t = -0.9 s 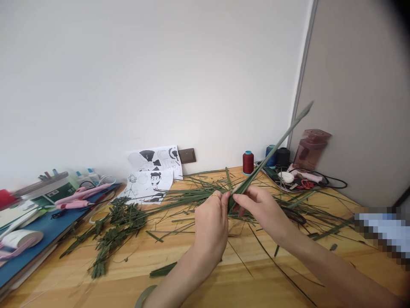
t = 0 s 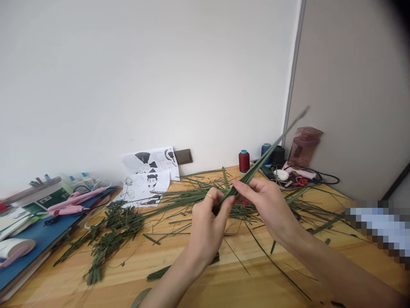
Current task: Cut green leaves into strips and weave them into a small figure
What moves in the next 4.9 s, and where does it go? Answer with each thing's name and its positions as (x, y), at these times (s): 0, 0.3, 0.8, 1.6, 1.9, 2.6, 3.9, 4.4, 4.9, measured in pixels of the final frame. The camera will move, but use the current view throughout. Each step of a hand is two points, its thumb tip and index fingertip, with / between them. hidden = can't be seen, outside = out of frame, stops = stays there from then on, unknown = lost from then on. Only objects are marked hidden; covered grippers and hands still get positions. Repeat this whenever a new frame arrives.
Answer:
long green leaf strip: (242, 182) (239, 183) (234, 184) (235, 186) (231, 192) (226, 197) (209, 182) (183, 176) (236, 201)
large black-handled scissors: (283, 212) (283, 212) (283, 212) hidden hidden hidden (263, 207) (267, 196) (274, 205)
left hand: (231, 199)/(223, 210) (222, 191)/(223, 207) (227, 193)/(226, 202) (226, 196)/(227, 201) (230, 201)/(226, 205) (229, 200)/(225, 204) (207, 185)/(207, 191) (184, 177)/(184, 182) (193, 193)/(192, 195)
right hand: (233, 182)/(232, 192) (229, 190)/(230, 198) (239, 179)/(238, 190) (233, 192)/(227, 191) (233, 192)/(228, 192) (229, 195)/(225, 197) (282, 218)/(278, 212) (285, 206)/(283, 204) (272, 214)/(278, 213)

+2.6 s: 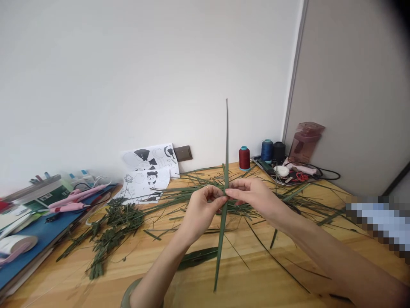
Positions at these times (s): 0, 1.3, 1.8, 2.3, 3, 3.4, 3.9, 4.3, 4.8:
long green leaf strip: (226, 192) (208, 179) (182, 172) (236, 196) stops
large black-handled scissors: hidden (263, 203) (267, 192) (274, 201) (232, 204) (227, 203) (218, 201) (218, 206) (219, 205)
green palm frond with stem: hidden (210, 195) (210, 195) (206, 195) (202, 189) (204, 182) (205, 183) (211, 185) (216, 180)
left hand: (229, 196)/(225, 200) (207, 182)/(207, 187) (184, 174)/(184, 178) (193, 189)/(192, 191) (193, 187)/(192, 183) (192, 184)/(194, 185) (189, 189)/(192, 188) (189, 198)/(194, 193) (197, 186)/(199, 177)
right hand: (229, 190)/(225, 193) (282, 213)/(278, 207) (285, 201)/(283, 200) (272, 209)/(278, 208) (238, 205)/(243, 223) (232, 199)/(237, 220) (229, 195)/(224, 223) (221, 197)/(221, 219) (217, 204)/(221, 221)

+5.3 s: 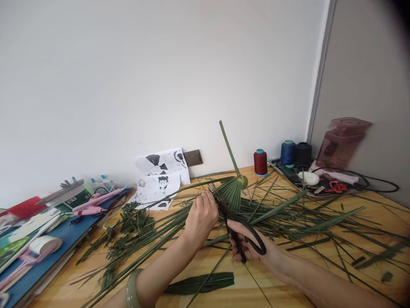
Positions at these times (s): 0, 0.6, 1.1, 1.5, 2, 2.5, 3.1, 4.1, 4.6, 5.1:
large black-handled scissors: (231, 219) (238, 226) (238, 222) (241, 209) (238, 212) (241, 202) (253, 258) stops
green palm frond with stem: (229, 190) (231, 191) (232, 191) (231, 181) (225, 186) (216, 180) (192, 162) (215, 164) (216, 164) (214, 167)
left hand: (207, 204)/(209, 192) (207, 203)/(210, 192) (209, 202)/(212, 190) (219, 211)/(223, 204) (222, 185)/(222, 188) (223, 177)/(221, 182) (199, 163)/(201, 167) (212, 168)/(213, 173) (213, 170)/(212, 176) (215, 174)/(213, 182)
right hand: (231, 223)/(231, 238) (238, 238)/(243, 241) (239, 234)/(247, 241) (237, 217)/(247, 235) (236, 219)/(244, 239) (252, 204)/(256, 222) (263, 229)/(261, 220) (212, 163)/(211, 170) (206, 163)/(207, 168) (206, 162)/(205, 165)

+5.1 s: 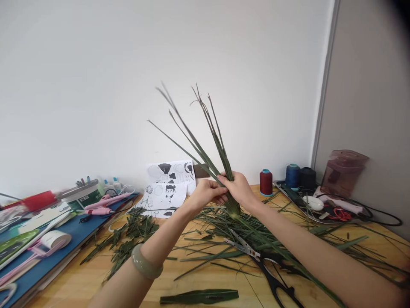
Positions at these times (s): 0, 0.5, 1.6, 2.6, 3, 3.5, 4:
green palm frond with stem: (227, 182) (227, 178) (258, 203) stops
tapered green leaf strip: hidden (171, 180) (207, 193) (245, 210) (214, 196) (213, 193) (211, 194)
left hand: (228, 188)/(225, 195) (211, 178)/(210, 179) (226, 205)/(221, 205) (264, 239)/(260, 236) (233, 216)/(232, 215) (230, 213)/(227, 212) (229, 211)/(226, 211)
right hand: (219, 176)/(218, 179) (219, 178)/(219, 176) (237, 226)/(240, 231) (257, 246)/(261, 262) (282, 287)/(280, 282) (292, 272)/(288, 270) (295, 274)/(284, 249)

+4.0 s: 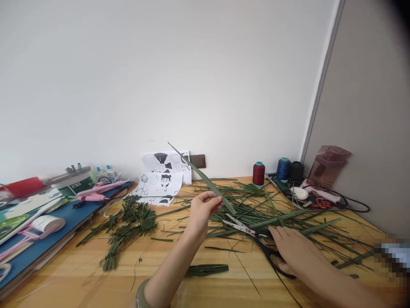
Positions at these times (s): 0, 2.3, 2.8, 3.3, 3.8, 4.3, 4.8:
tapered green leaf strip: (208, 181) (202, 179) stops

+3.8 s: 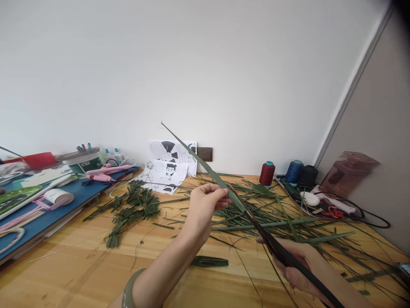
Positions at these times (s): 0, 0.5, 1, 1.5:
right hand: (276, 268)/(258, 250) (278, 268)/(275, 270) (283, 268)/(266, 263) (286, 273)/(264, 261)

